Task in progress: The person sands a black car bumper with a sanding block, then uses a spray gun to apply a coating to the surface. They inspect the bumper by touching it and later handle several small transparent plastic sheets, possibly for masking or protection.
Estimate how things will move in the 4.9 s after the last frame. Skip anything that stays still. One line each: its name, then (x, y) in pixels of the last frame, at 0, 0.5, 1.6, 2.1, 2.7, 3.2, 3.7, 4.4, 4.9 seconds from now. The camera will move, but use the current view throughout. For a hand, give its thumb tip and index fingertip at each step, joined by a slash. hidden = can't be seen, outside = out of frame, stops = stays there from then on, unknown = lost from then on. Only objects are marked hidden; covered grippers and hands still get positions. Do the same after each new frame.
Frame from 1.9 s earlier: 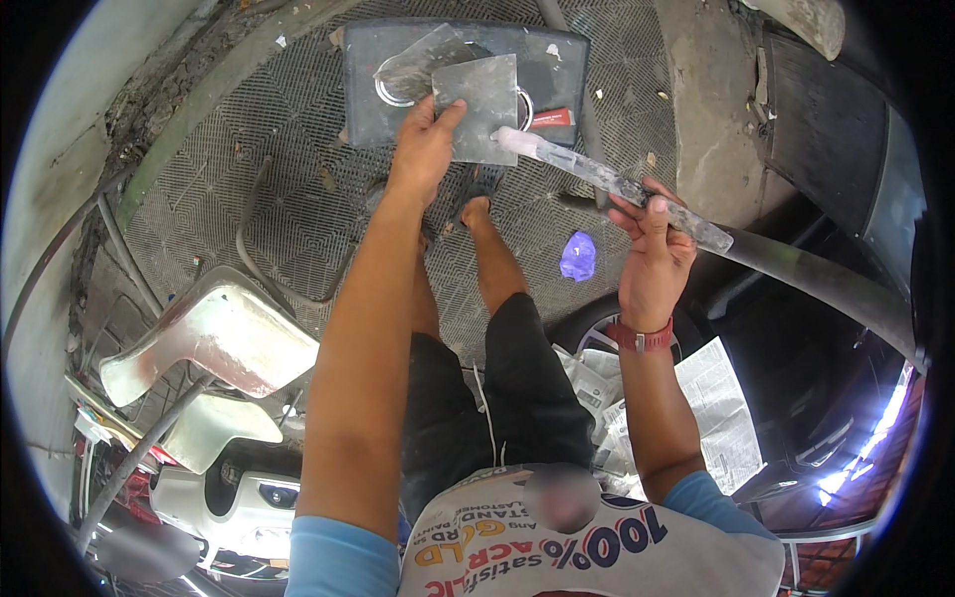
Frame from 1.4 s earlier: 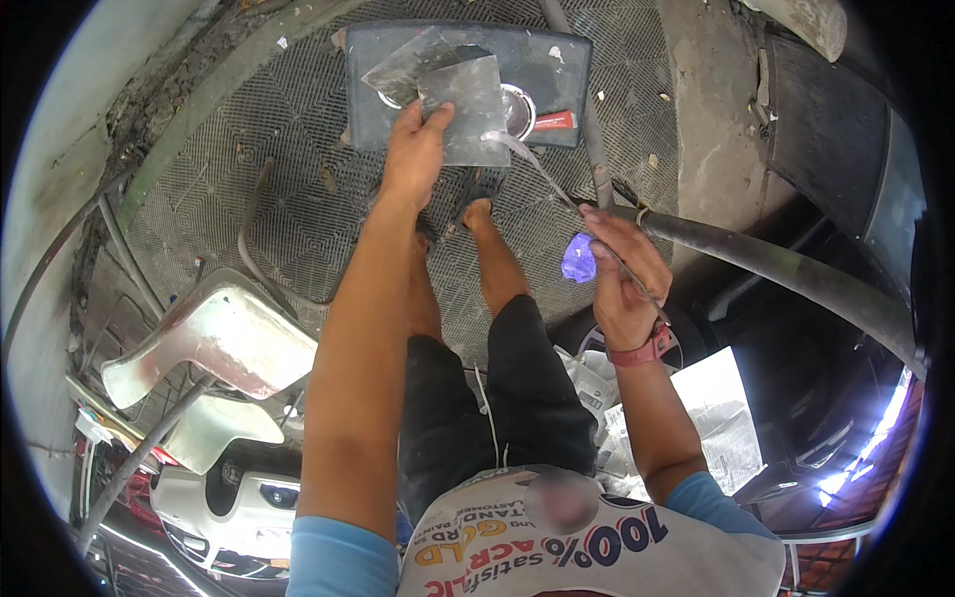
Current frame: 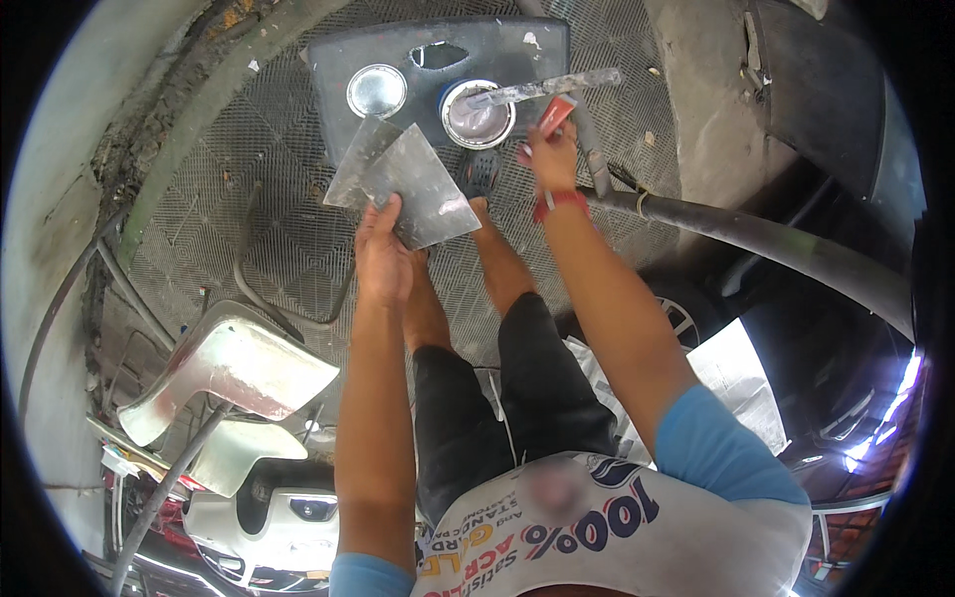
metal putty spreader sheet: (421, 188) (429, 200) (455, 219) (457, 217) (433, 207) (474, 243) (570, 408) (695, 541) (658, 558)
metal putty spreader sheet: (366, 164) (372, 165) (405, 169) (410, 168) (382, 171) (418, 181) (743, 368) (652, 584) (663, 555)
red hardener tube: (551, 119) (520, 218) (509, 231) (511, 227) (550, 157) (544, 110) stops
left hand: (394, 194)/(397, 178) (404, 203)/(411, 187) (436, 215)/(443, 198) (439, 214)/(446, 199) (406, 208)/(411, 192) (441, 249)/(443, 220) (542, 436)/(545, 361) (689, 569)/(716, 525) (662, 570)/(681, 552)
right hand: (536, 125)/(544, 126) (533, 221)/(519, 227) (503, 234)/(509, 233) (505, 232)/(513, 228) (544, 141)/(542, 142) (545, 139)/(526, 140) (720, 391)/(756, 343) (628, 577)/(652, 596) (635, 557)/(655, 565)

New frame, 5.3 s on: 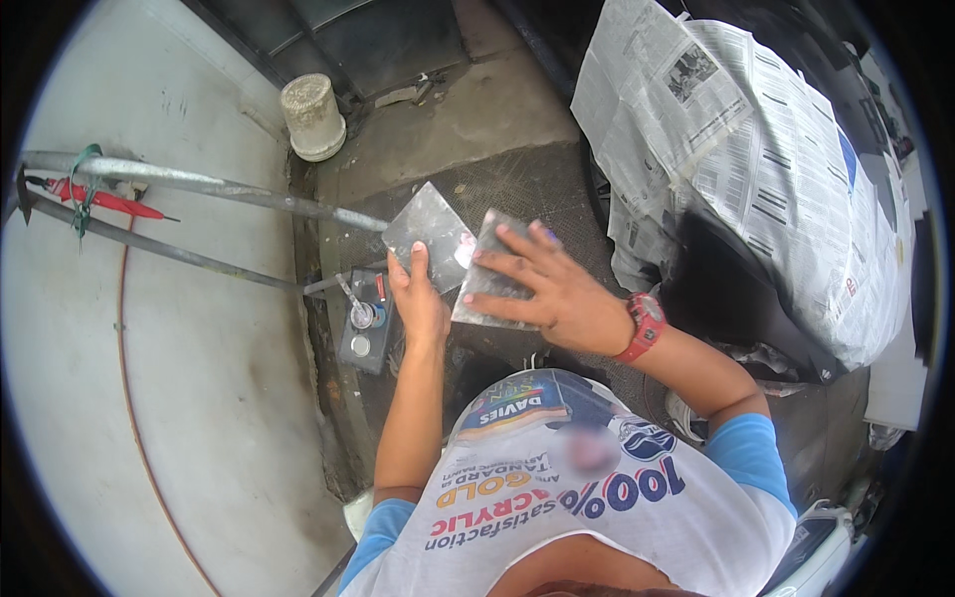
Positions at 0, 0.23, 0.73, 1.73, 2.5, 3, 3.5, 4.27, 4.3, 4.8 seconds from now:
metal putty spreader sheet: (430, 236) (467, 228) (458, 185) (623, 331) (730, 504) (747, 523) (796, 473) (780, 506) stops
metal putty spreader sheet: (503, 270) (536, 219) (540, 208) (673, 411) (716, 539) (733, 563) (779, 516) (787, 525) (784, 526) (773, 533)
left hand: (416, 244)/(409, 226) (446, 225)/(446, 207) (439, 182)/(446, 163) (625, 332)/(631, 297) (739, 499)/(746, 487) (768, 515)/(763, 508) (798, 475)/(798, 462) (786, 504)/(791, 484) (786, 505)/(791, 484) (783, 513)/(787, 494)
right hand: (534, 297)/(481, 285) (550, 254)/(522, 209) (542, 242)/(530, 196) (634, 425)/(647, 391) (705, 542)/(733, 533) (742, 564)/(744, 556) (765, 525)/(783, 504) (770, 536)/(786, 520) (766, 538)/(781, 523) (761, 539)/(779, 527)

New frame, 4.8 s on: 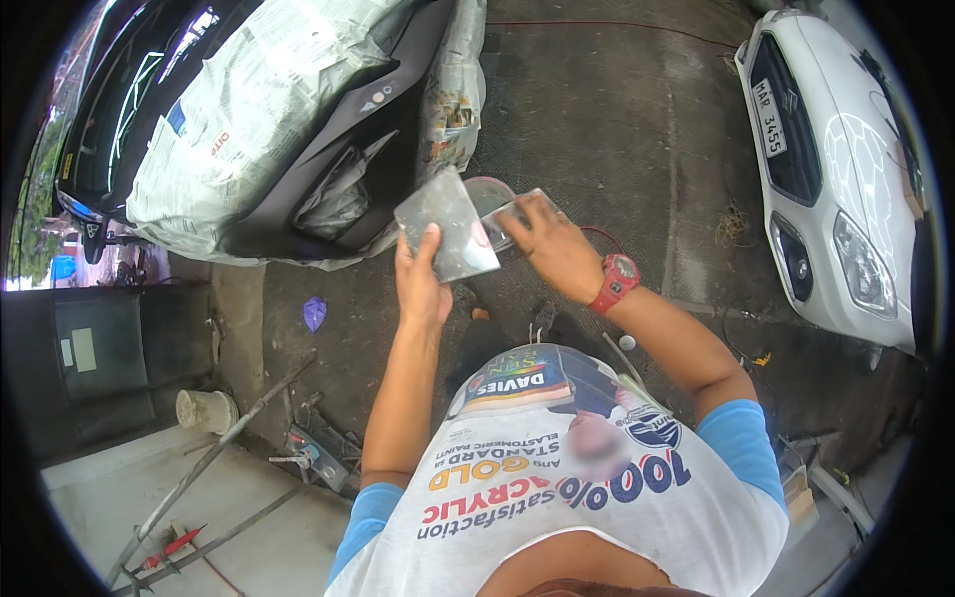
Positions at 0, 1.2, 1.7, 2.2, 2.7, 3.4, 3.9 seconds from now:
metal putty spreader sheet: (446, 225) (445, 213) (438, 212) (410, 204) (421, 205) (461, 221) (420, 217)
metal putty spreader sheet: (519, 221) (530, 195) (525, 194) (465, 250) (492, 222) (507, 176) (487, 203)
left hand: (435, 225)/(427, 206) (433, 210)/(422, 193) (432, 209)/(422, 192) (399, 207)/(392, 192) (404, 208)/(396, 194) (433, 211)/(423, 193) (404, 215)/(399, 198)
right hand: (525, 247)/(502, 213) (535, 224)/(497, 197) (543, 222)/(502, 195) (501, 268)/(451, 255) (495, 228)/(478, 191) (516, 206)/(480, 186) (507, 236)/(466, 209)

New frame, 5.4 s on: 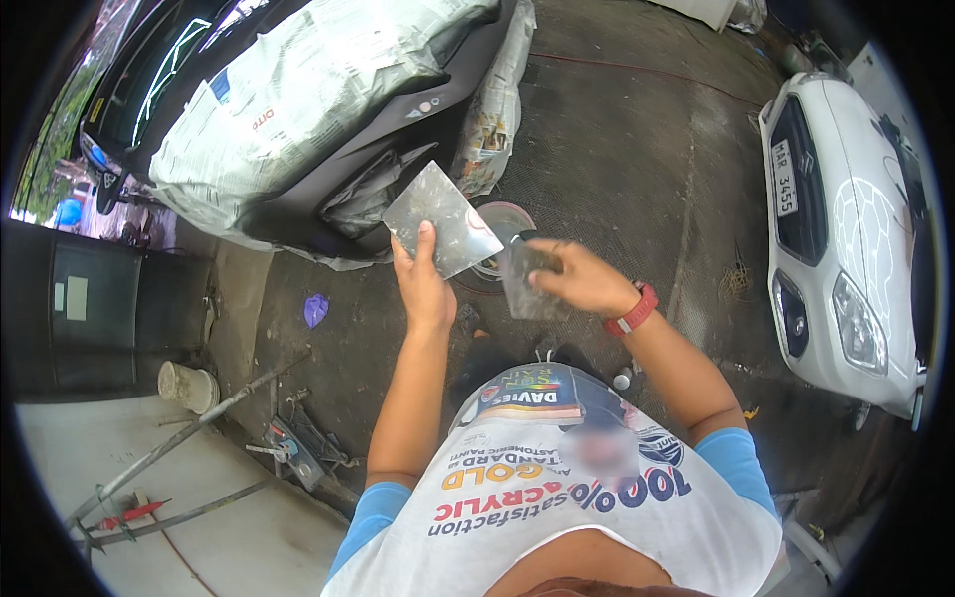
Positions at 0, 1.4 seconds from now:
metal putty spreader sheet: (442, 221) (455, 238)
metal putty spreader sheet: (531, 279) (535, 233)
right hand: (532, 277)/(520, 247) (540, 274)/(500, 247)

